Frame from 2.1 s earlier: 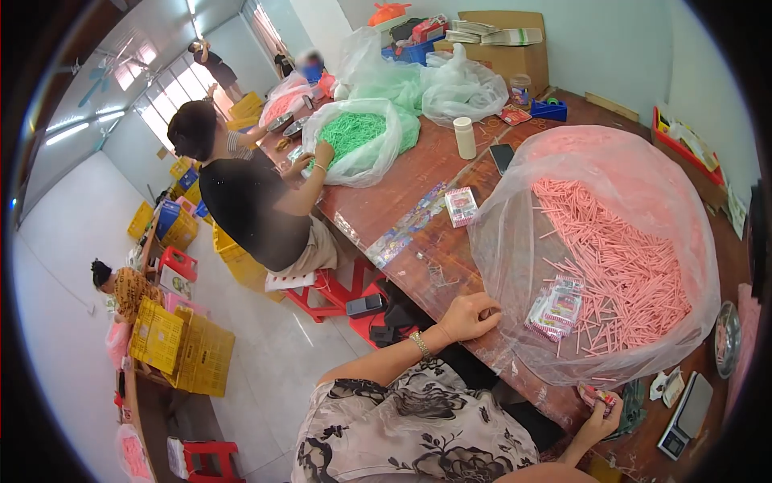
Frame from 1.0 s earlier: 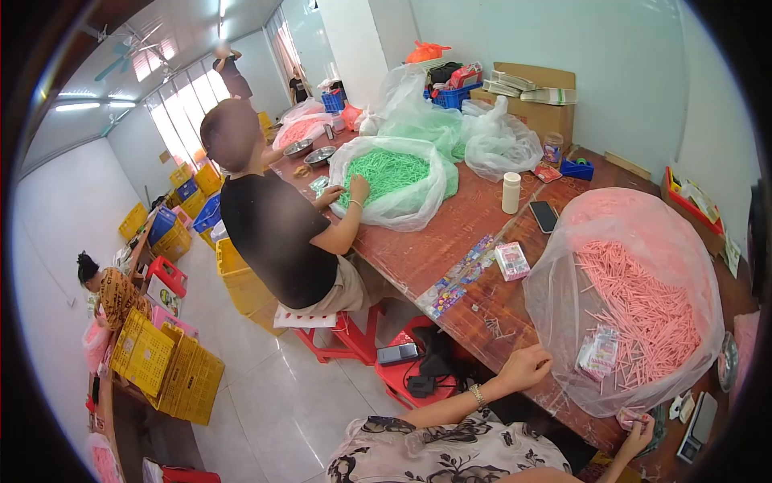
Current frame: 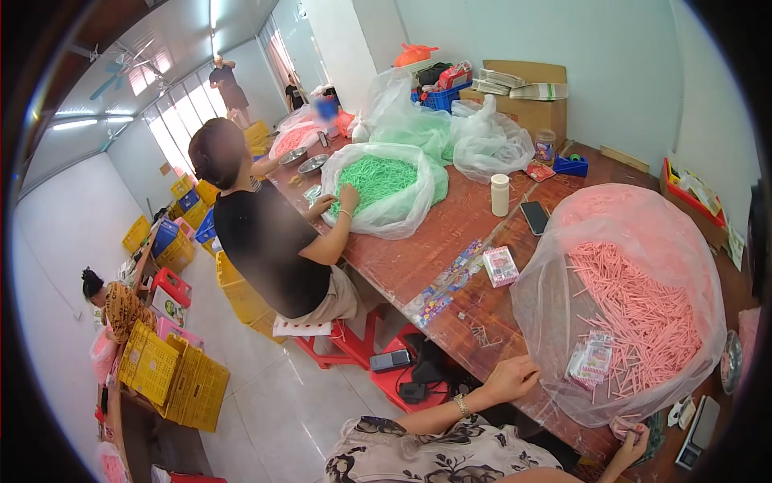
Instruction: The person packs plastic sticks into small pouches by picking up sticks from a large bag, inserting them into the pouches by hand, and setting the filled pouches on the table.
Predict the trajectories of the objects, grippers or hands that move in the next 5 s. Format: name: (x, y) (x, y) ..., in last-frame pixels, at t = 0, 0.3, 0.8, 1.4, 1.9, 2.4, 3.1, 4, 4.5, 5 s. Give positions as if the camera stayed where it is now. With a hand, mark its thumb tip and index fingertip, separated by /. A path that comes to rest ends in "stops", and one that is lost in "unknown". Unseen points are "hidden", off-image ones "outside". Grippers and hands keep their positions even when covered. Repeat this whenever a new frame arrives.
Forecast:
small printed clear pouch: (626, 427) (625, 427) (627, 427) (626, 429) (655, 464) hidden hidden hidden hidden hidden
bunch of pink plastic sticks: hidden hidden hidden hidden hidden hidden hidden hidden (665, 341) (649, 336)
left hand: (537, 373)/(537, 370) (537, 373)/(537, 370) (539, 372)/(540, 368) (540, 381)/(541, 378) (570, 427)/(567, 431) (564, 426)/(566, 421) (561, 398)/(565, 397) (558, 412)/(564, 409) (553, 398)/(556, 396) (655, 344)/(655, 316)
right hand: (634, 430)/(636, 427) (633, 427)/(636, 422) (633, 429)/(636, 426) (634, 430)/(636, 427) (658, 477)/(659, 476) unknown

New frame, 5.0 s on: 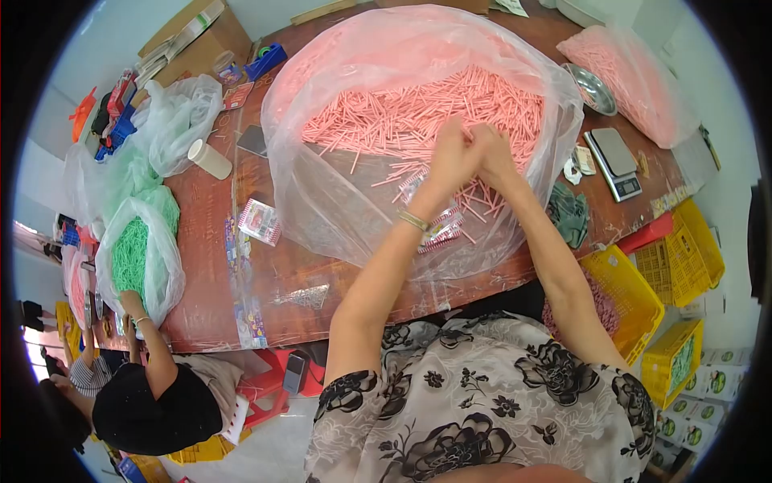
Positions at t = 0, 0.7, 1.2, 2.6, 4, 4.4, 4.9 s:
small printed clear pouch: (414, 190) (414, 190) (426, 198) (464, 198) (477, 203) (472, 203) (489, 176)
bunch of pink plastic sticks: (470, 134) (476, 141) (454, 184) (523, 140) (500, 167) (487, 174) hidden
left hand: (487, 140)/(458, 113) (474, 127)/(480, 131) (435, 230)/(423, 209) (458, 191)/(459, 186) (469, 195)/(467, 187) (467, 190)/(467, 182) (490, 186)/(491, 176)
right hand: (465, 147)/(469, 136) (454, 136)/(453, 137) (441, 194)/(456, 190) (515, 114)/(485, 132) (509, 133)/(475, 149) (480, 152)/(465, 161) (515, 171)/(511, 167)

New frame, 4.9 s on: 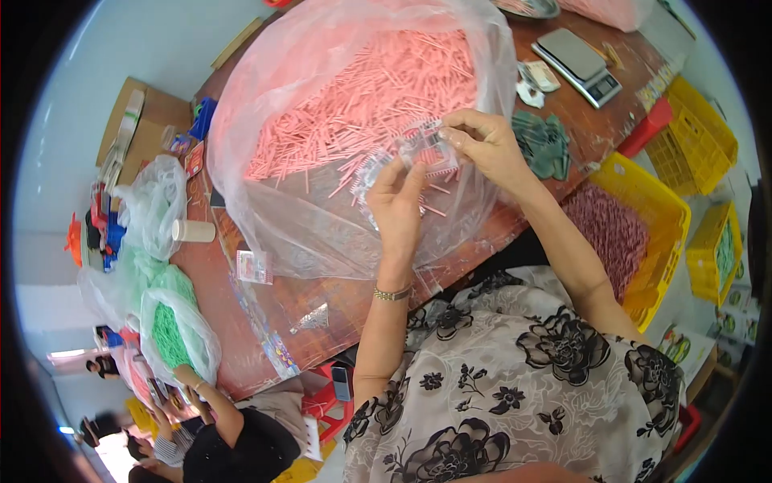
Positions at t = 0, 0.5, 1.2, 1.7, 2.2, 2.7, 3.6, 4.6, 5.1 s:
small printed clear pouch: (427, 147) (615, 190) hidden hidden hidden hidden hidden hidden hidden
bunch of pink plastic sticks: hidden hidden hidden hidden hidden hidden (395, 106) (415, 106) (412, 113)
left hand: (422, 164)/(421, 152) (521, 206)/(521, 187) (526, 234)/(533, 211) (520, 238)/(524, 213) (484, 214)/(480, 192) (446, 225)/(443, 207) (390, 149)/(358, 131) (412, 99)/(415, 101) (405, 106)/(403, 99)
right hand: (444, 135)/(439, 131) (612, 187)/(611, 185) (514, 232)/(518, 231) (529, 236)/(533, 235) (463, 146)/(464, 143) (357, 113)/(354, 110) (395, 112)/(386, 104) (394, 109)/(402, 110) (392, 126)/(401, 132)

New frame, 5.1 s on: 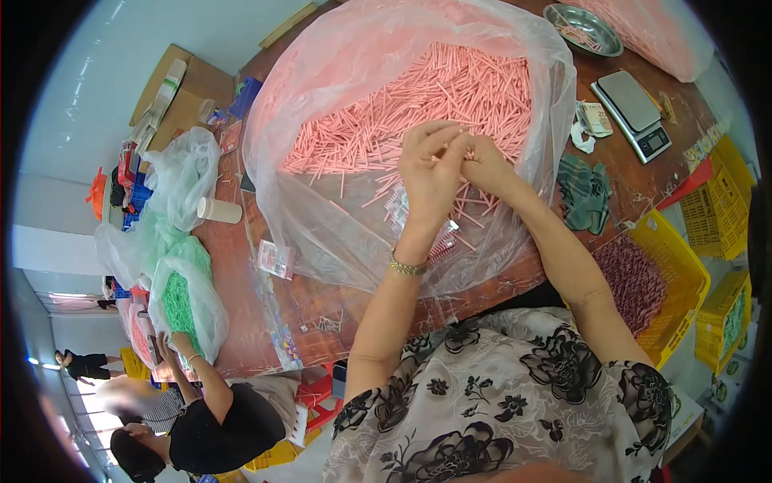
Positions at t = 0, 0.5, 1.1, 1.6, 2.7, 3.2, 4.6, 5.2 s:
small printed clear pouch: (402, 205) (418, 200) (406, 187) (440, 203) (442, 195) (424, 171) (411, 197) (405, 205)
bunch of pink plastic sticks: (464, 142) (447, 172) (447, 167) (478, 149) (453, 164) hidden hidden hidden
small bunch of pink plastic sticks: hidden hidden hidden hidden hidden hidden (448, 149) (462, 138)
left hand: (461, 138)/(460, 130) (377, 193)/(342, 177) (407, 190)/(403, 184) (425, 199)/(427, 193) (431, 183)/(433, 175) (423, 181)/(423, 171) (420, 178)/(384, 148) (407, 221)/(379, 209)
right hand: (442, 151)/(449, 156) (430, 186)/(449, 179) (423, 182)/(425, 186) (466, 120)/(450, 149) (431, 170)/(422, 151) (444, 152)/(439, 154) (441, 153)/(451, 150) (444, 137)/(459, 150)

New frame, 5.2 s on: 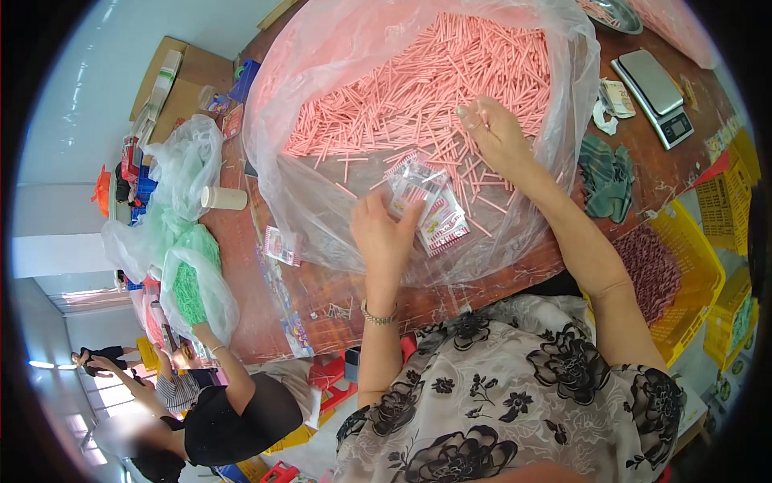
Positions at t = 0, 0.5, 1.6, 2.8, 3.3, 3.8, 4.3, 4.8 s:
small printed clear pouch: (415, 188) (405, 194) (474, 175) (477, 164) (482, 164) (481, 167) (480, 164) (462, 146)
small bunch of pink plastic sticks: (475, 116) (475, 121) (499, 122) (526, 102) (515, 115) (509, 112) (491, 122) hidden
left hand: (417, 205)/(386, 193) (406, 198)/(400, 193) (460, 177)/(467, 175) (464, 170)/(473, 169) (471, 170)/(473, 175) (471, 174)/(473, 171) (468, 171)/(470, 170) (460, 162)/(458, 145)
right hand: (456, 115)/(473, 128) (460, 115)/(466, 133) (493, 89)/(462, 108) (520, 74)/(487, 104) (497, 93)/(467, 109) (490, 86)/(470, 116) (471, 99)/(455, 128) (478, 131)/(483, 128)

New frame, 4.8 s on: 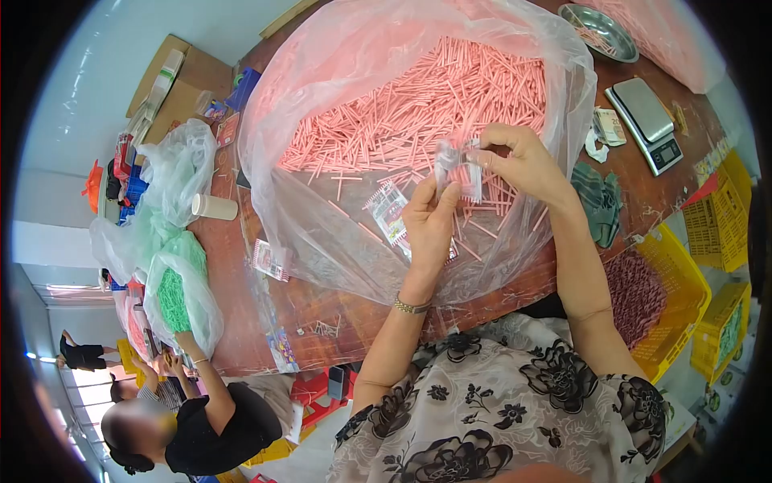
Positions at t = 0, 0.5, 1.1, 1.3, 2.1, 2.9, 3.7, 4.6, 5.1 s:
small printed clear pouch: (458, 171) (429, 181) (356, 198) (362, 174) (370, 179) (361, 182) (395, 181) (400, 181) (648, 256)
pink plastic stick: hidden hidden hidden hidden (443, 139) (433, 148) (371, 139) hidden hidden
left hand: (455, 187)/(454, 170) (446, 184)/(426, 158) (351, 202)/(362, 196) (359, 179)/(362, 170) (376, 189)/(381, 178) (369, 192)/(372, 179) (403, 193)/(405, 185) (402, 197)/(403, 185) (440, 210)/(445, 195)
right hand: (474, 158)/(479, 155) (452, 166)/(444, 159) (460, 163)/(457, 157) (431, 165)/(431, 159) (440, 142)/(445, 139) (440, 160)/(444, 152) (368, 144)/(359, 113) (408, 182)/(403, 168) (654, 261)/(655, 253)

